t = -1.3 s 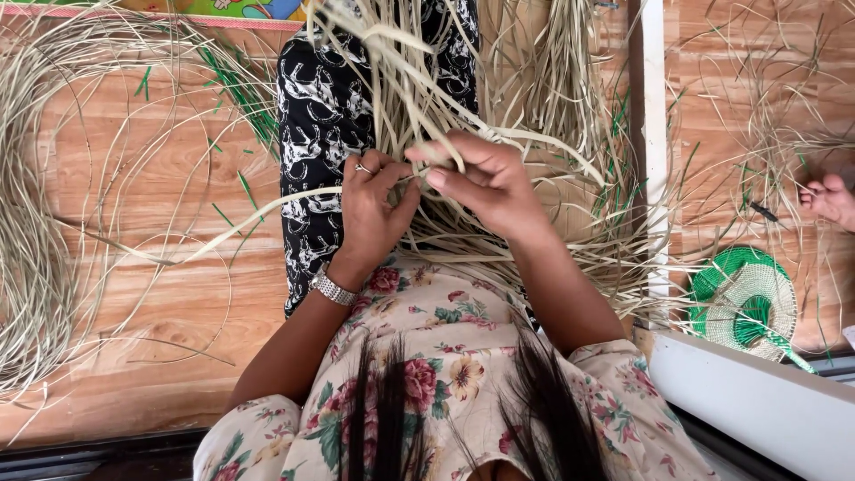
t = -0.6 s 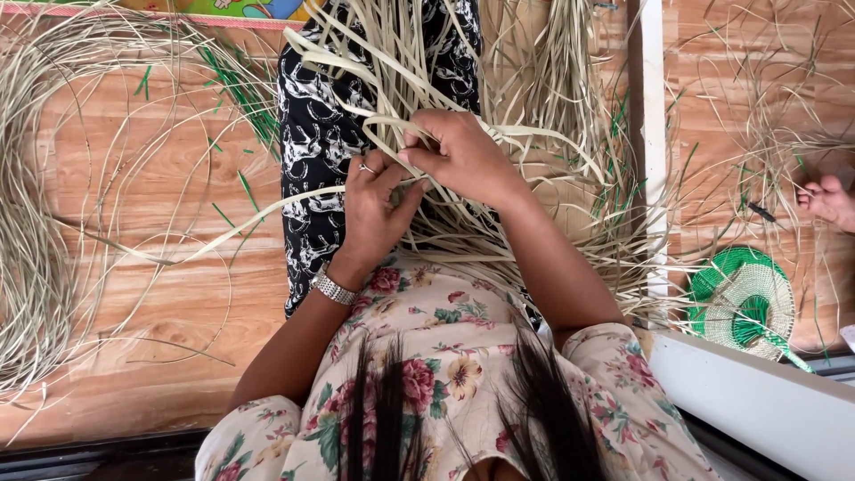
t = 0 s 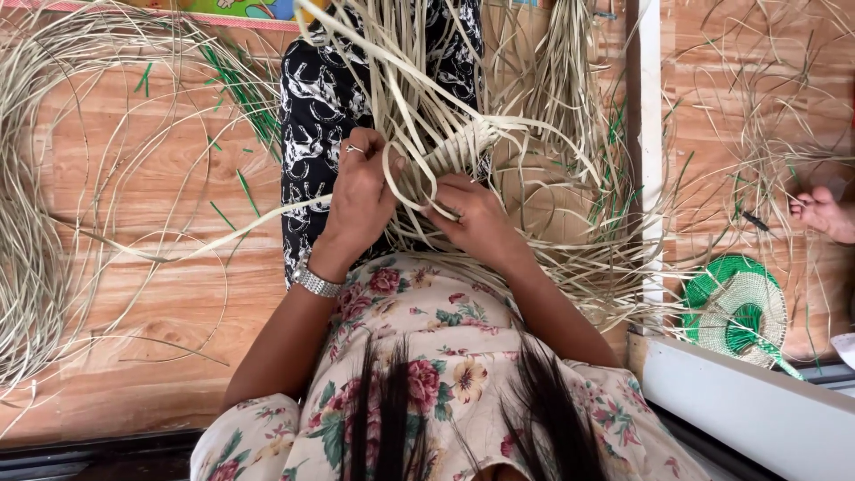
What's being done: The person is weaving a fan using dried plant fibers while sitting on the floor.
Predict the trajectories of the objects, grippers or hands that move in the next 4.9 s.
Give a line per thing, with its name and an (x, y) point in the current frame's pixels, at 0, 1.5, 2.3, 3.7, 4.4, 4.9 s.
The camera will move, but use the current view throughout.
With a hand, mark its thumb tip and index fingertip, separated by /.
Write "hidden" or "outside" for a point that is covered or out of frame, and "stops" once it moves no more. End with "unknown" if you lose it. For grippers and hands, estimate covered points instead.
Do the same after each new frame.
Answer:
left hand: (400, 157)/(400, 172) (432, 164)/(423, 179) (437, 165)/(430, 169) (422, 145)/(419, 155) (439, 157)/(432, 152) (423, 121)/(420, 137)
right hand: (426, 202)/(421, 199) (439, 177)/(433, 176) (441, 131)/(429, 120) (447, 170)/(442, 170) (436, 126)/(428, 122) (451, 128)/(432, 110)

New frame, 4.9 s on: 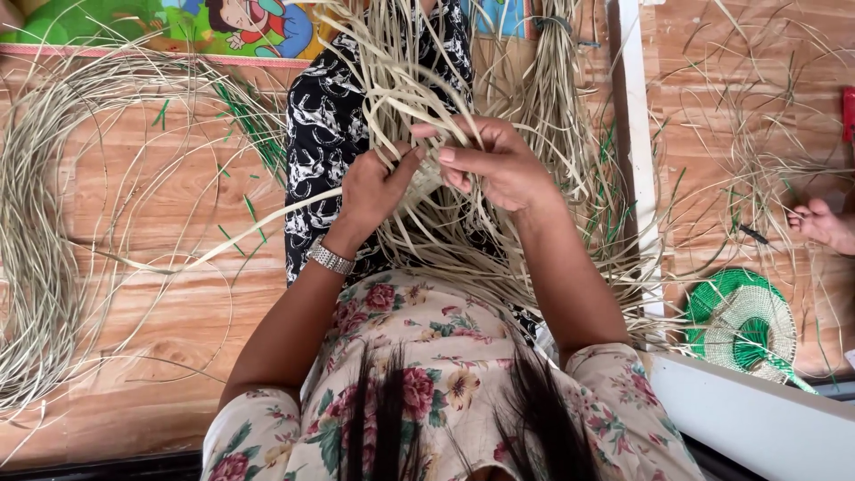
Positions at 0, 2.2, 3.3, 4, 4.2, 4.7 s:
partly woven fan of pale dried fibers: (427, 176) (425, 170) (413, 188) (415, 179) (416, 177) (421, 170)
left hand: (416, 149)/(414, 163) (247, 120)/(217, 135) (399, 192)/(392, 197) (404, 185)/(399, 186) (405, 182)/(402, 182) (400, 172)/(400, 179)
right hand: (440, 154)/(422, 139) (497, 109)/(487, 97) (413, 180)/(412, 174) (414, 178)/(423, 175) (416, 172)/(424, 164) (412, 188)/(420, 199)

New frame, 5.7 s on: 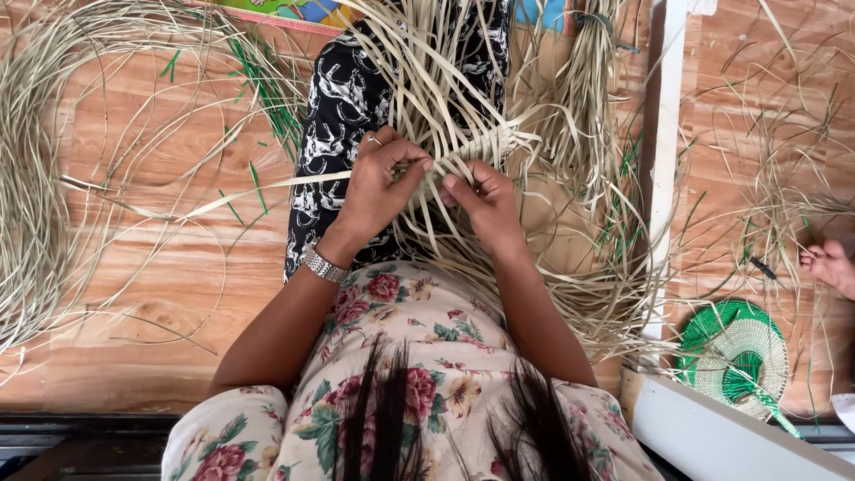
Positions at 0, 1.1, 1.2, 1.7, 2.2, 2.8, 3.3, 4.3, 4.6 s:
partly woven fan of pale dried fibers: (452, 163) (445, 166) (448, 167) (447, 164) (445, 165) (439, 166) (433, 180) stops
left hand: (427, 161)/(429, 163) (420, 173)/(424, 165) (423, 175)/(428, 170) (428, 182)/(430, 163) (426, 180)/(416, 164) (417, 171)/(422, 157) (421, 178)/(426, 167) (430, 188)/(433, 186) (400, 171)/(390, 157)
right hand: (449, 178)/(447, 188) (440, 186)/(439, 197) (435, 189)/(436, 194) (445, 182)/(444, 182) (440, 191)/(442, 190) (455, 179)/(448, 182) (445, 171)/(436, 171) (442, 156)/(450, 165) (443, 158)/(448, 167)

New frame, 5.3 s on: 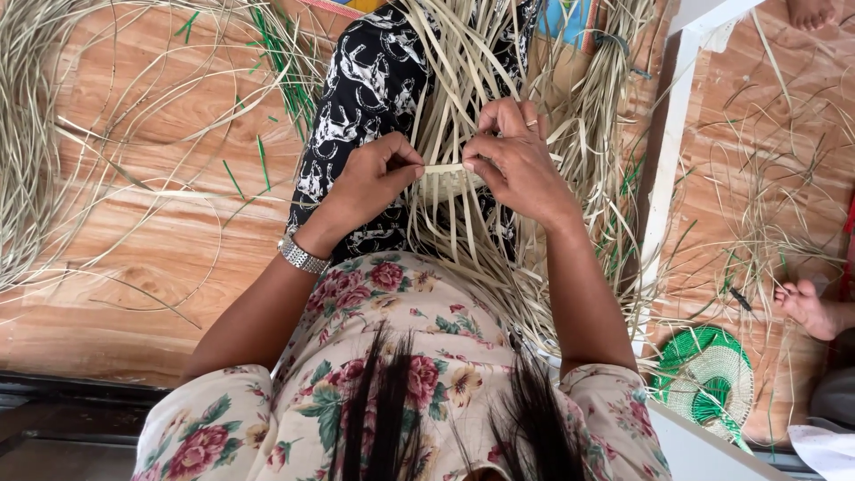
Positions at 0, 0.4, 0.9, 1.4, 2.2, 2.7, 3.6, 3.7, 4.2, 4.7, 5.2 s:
left hand: (415, 170)/(418, 167) (419, 171)/(419, 169) (411, 165)/(418, 166) (409, 168)/(419, 169) (415, 172)/(412, 181) (408, 168)/(405, 183) (416, 175)/(415, 171) stops
right hand: (467, 159)/(472, 166) (469, 161)/(471, 166) (458, 162)/(458, 163) (438, 198)/(438, 205) (691, 39)/(683, 45) (405, 208)/(391, 199) (435, 210)/(435, 205) (436, 210)/(435, 205) (425, 228)/(428, 232) (453, 167)/(443, 166) (417, 151)/(414, 160)

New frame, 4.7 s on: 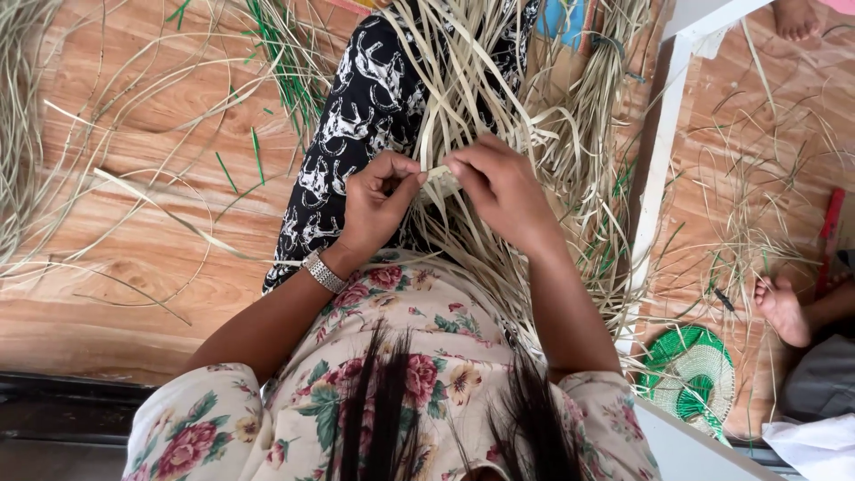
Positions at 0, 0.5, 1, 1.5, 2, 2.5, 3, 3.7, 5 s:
left hand: (419, 171)/(418, 169) (417, 172)/(413, 171) (417, 170)/(417, 165) (420, 174)/(424, 172) (425, 178)/(427, 175) (427, 185)/(422, 188) (427, 180)/(413, 189) (429, 179)/(428, 185) (429, 181)/(430, 175)
right hand: (458, 165)/(447, 164) (422, 148)/(419, 157) (424, 212)/(419, 208) (474, 208)/(480, 206) (436, 204)/(440, 205) (453, 163)/(443, 146) (437, 156)/(437, 166) (442, 221)/(442, 216) (437, 202)/(441, 206)

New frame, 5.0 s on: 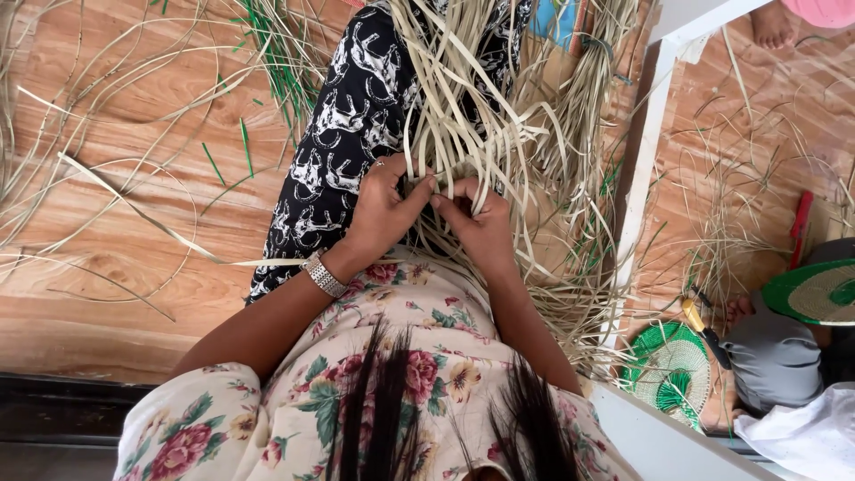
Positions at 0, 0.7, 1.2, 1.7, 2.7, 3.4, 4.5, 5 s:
partly woven fan of pale dried fibers: (460, 168) (463, 176) (463, 177) (464, 177) (465, 169) (466, 164) (472, 167) (450, 142)
left hand: (429, 174)/(429, 168) (434, 181)/(428, 175) (436, 173)/(429, 180) (435, 172)/(432, 178) (433, 161)/(432, 169) (444, 182)/(434, 168) (448, 101)/(458, 98) unknown
right hand: (436, 196)/(440, 200) (458, 177)/(459, 170) (446, 137)/(453, 151) (439, 143)/(430, 141) (483, 192)/(485, 185) (459, 169)/(455, 169) (457, 239)/(456, 206) (508, 299)/(510, 279)

